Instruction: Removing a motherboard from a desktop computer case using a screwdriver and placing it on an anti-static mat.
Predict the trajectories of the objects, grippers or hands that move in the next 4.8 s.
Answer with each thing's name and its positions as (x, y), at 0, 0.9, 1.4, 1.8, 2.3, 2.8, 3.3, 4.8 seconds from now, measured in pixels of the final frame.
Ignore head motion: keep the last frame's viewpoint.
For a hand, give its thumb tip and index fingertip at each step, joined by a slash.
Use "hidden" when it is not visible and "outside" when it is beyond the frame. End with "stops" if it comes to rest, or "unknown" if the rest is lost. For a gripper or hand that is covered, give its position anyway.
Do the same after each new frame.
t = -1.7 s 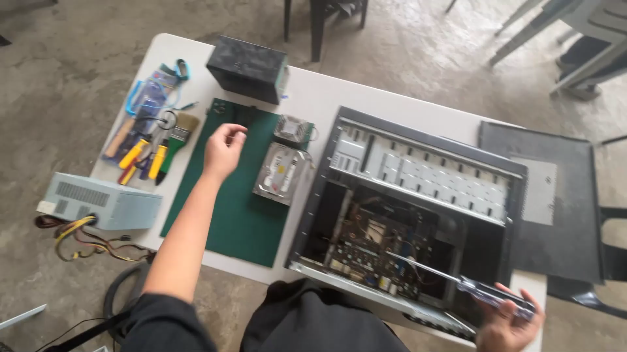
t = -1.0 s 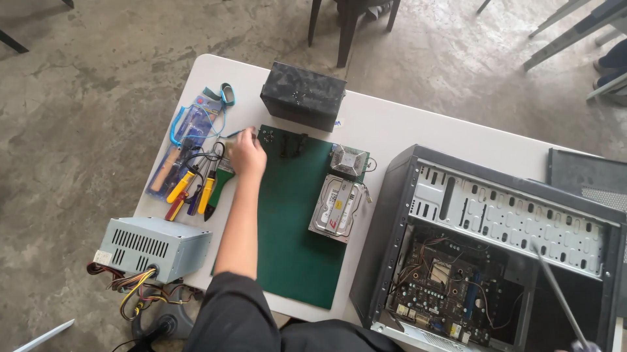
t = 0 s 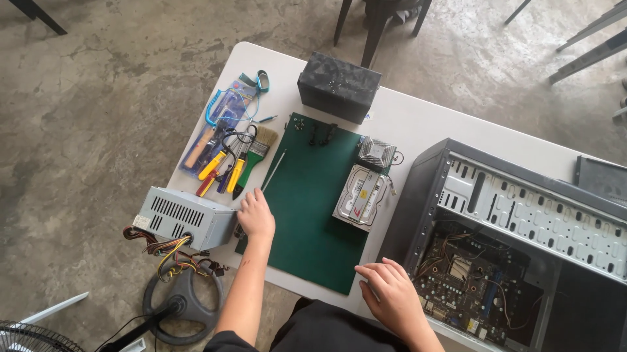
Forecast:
clear-handled long screwdriver: (263, 188) (255, 209) stops
silver hard drive: (360, 197) (360, 197) (360, 197) (360, 197) (360, 197) (353, 197) (289, 169) (280, 167)
left hand: (261, 207)/(257, 188) (287, 118)/(290, 119) (282, 122)/(282, 124) (286, 130)/(288, 126) (354, 221)/(322, 190) (362, 215)/(341, 186) (304, 186)/(282, 162) (453, 255)/(457, 234)
right hand: (362, 282)/(358, 271) (368, 279)/(361, 273) (367, 277)/(362, 272) (369, 279)/(362, 274) (416, 302)/(413, 287) (461, 321)/(469, 304) (462, 318)/(462, 306) (538, 310)/(547, 313)

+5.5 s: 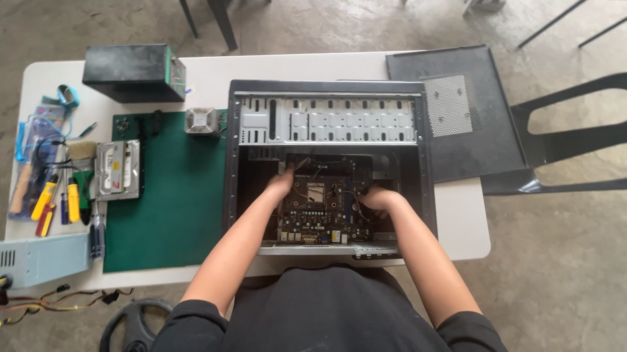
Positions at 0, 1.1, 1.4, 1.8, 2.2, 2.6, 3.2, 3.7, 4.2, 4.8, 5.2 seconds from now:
left hand: (293, 163)/(284, 180) (300, 180)/(280, 183) (355, 229)/(348, 232) (366, 246)/(340, 256) (366, 251)/(335, 254) (341, 247)/(341, 248) (338, 241)/(343, 246) (331, 241)/(343, 248) (333, 247)/(343, 249) (335, 246)/(339, 246) (333, 243)/(336, 242)
right hand: (355, 196)/(370, 196) (358, 192)/(372, 182) (358, 191)/(370, 183) (357, 191)/(369, 180) (351, 206)/(369, 179) (364, 225)/(359, 210) (348, 291)/(345, 281) (350, 278)/(348, 266) (329, 258)/(325, 250) (336, 246)/(328, 243) (342, 253)/(340, 243)

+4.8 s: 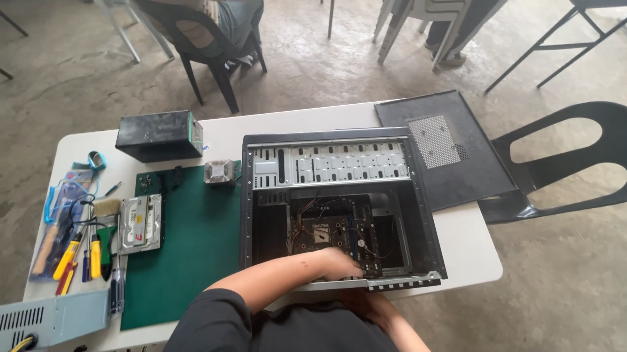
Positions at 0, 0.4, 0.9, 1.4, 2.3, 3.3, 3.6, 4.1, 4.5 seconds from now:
left hand: (350, 280)/(354, 280) (349, 278)/(351, 277) (351, 284)/(354, 285) (340, 273)/(354, 272) (304, 241)/(291, 249) (300, 236)/(289, 239) stops
right hand: (350, 284)/(342, 283) (358, 290)/(354, 280) (363, 299)/(359, 299) (358, 308)/(354, 308) (351, 241)/(365, 242) (350, 234)/(370, 223) (351, 231)/(369, 224) (353, 233)/(369, 230) (350, 230)/(367, 224)

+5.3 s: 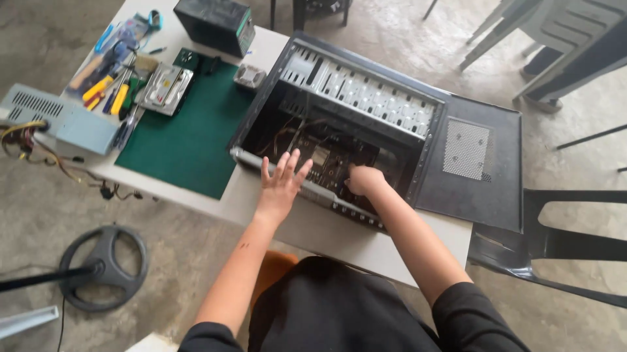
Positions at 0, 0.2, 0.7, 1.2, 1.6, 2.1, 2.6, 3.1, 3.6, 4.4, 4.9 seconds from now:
motherboard: (331, 164) (337, 164) (335, 164) (336, 165) (339, 161) (338, 157) (340, 156) (339, 154) (340, 152) (337, 157) (341, 159)
left hand: (295, 190)/(309, 164) (302, 203)/(296, 189) (335, 219)/(331, 207) (337, 224)/(329, 206) (312, 195)/(296, 187) (295, 185)/(284, 156) (304, 187)/(278, 161) (307, 191)/(273, 160) (313, 192)/(269, 158) (332, 213)/(324, 202) (337, 215)/(330, 200)
right hand: (346, 181)/(352, 171) (340, 191)/(334, 185) (339, 194)/(334, 191) (326, 197)/(324, 198) (326, 196)/(325, 193) (325, 189)/(326, 186) (327, 186)/(328, 184) (326, 184)/(327, 183) (324, 185)/(328, 185) (327, 183)/(323, 185) (326, 192)/(316, 186)

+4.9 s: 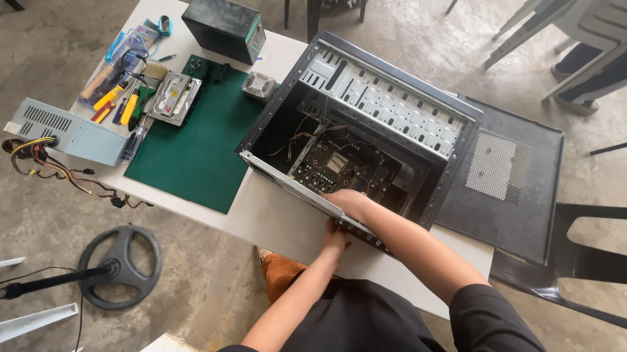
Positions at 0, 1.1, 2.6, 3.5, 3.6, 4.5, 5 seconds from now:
motherboard: (348, 170) (355, 181) (339, 185) (337, 179) (336, 182) (303, 194) (265, 205)
small red and black wire: hidden hidden hidden (361, 176) (366, 184) (380, 218) (399, 186)
left hand: (342, 230)/(335, 213) (350, 242)/(330, 234) (327, 161)/(315, 158) (302, 149)/(304, 152) (295, 152)/(299, 155) (253, 165)/(258, 161) (203, 172)/(213, 167)
right hand: (331, 205)/(321, 199) (338, 235)/(328, 215) (371, 199)/(378, 209) (376, 185)/(387, 208) (379, 190)/(388, 213) (392, 226)/(383, 229) (405, 201)/(394, 208)

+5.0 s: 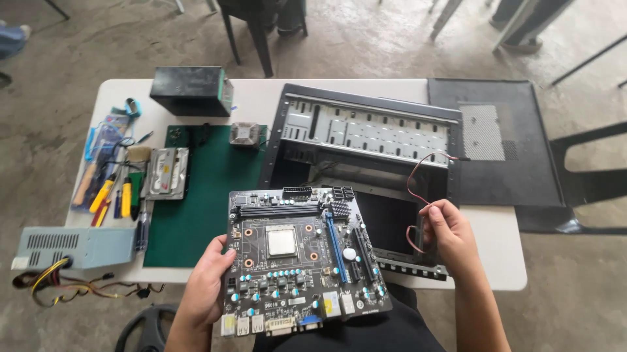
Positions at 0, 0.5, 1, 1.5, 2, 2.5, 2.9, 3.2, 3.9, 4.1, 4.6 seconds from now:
motherboard: (302, 259) (182, 230) (201, 245) (227, 236) (216, 228) (221, 223) (225, 223) (225, 222) (200, 225) stops
small red and black wire: (419, 196) (355, 213) (366, 218) (383, 233) (380, 235) (382, 237) (379, 237) (378, 235) (307, 230) (282, 245) (185, 202)
left hand: (232, 249)/(238, 240) (133, 278)/(131, 261) (187, 288)/(171, 283) (211, 278)/(198, 278) (205, 269)/(193, 272) (211, 262)/(200, 266) (207, 261)/(212, 263) (207, 258)/(215, 262) (283, 253)/(282, 221) (286, 257)/(280, 230) (156, 185)/(167, 175)
right hand: (431, 208)/(422, 218) (369, 224)/(367, 231) (380, 236)/(385, 237) (398, 251)/(399, 252) (397, 253)/(397, 254) (399, 255)/(399, 256) (398, 254)/(398, 256) (395, 254)/(397, 255) (312, 240)/(301, 238) (285, 243)/(284, 239) (342, 236)/(345, 213)

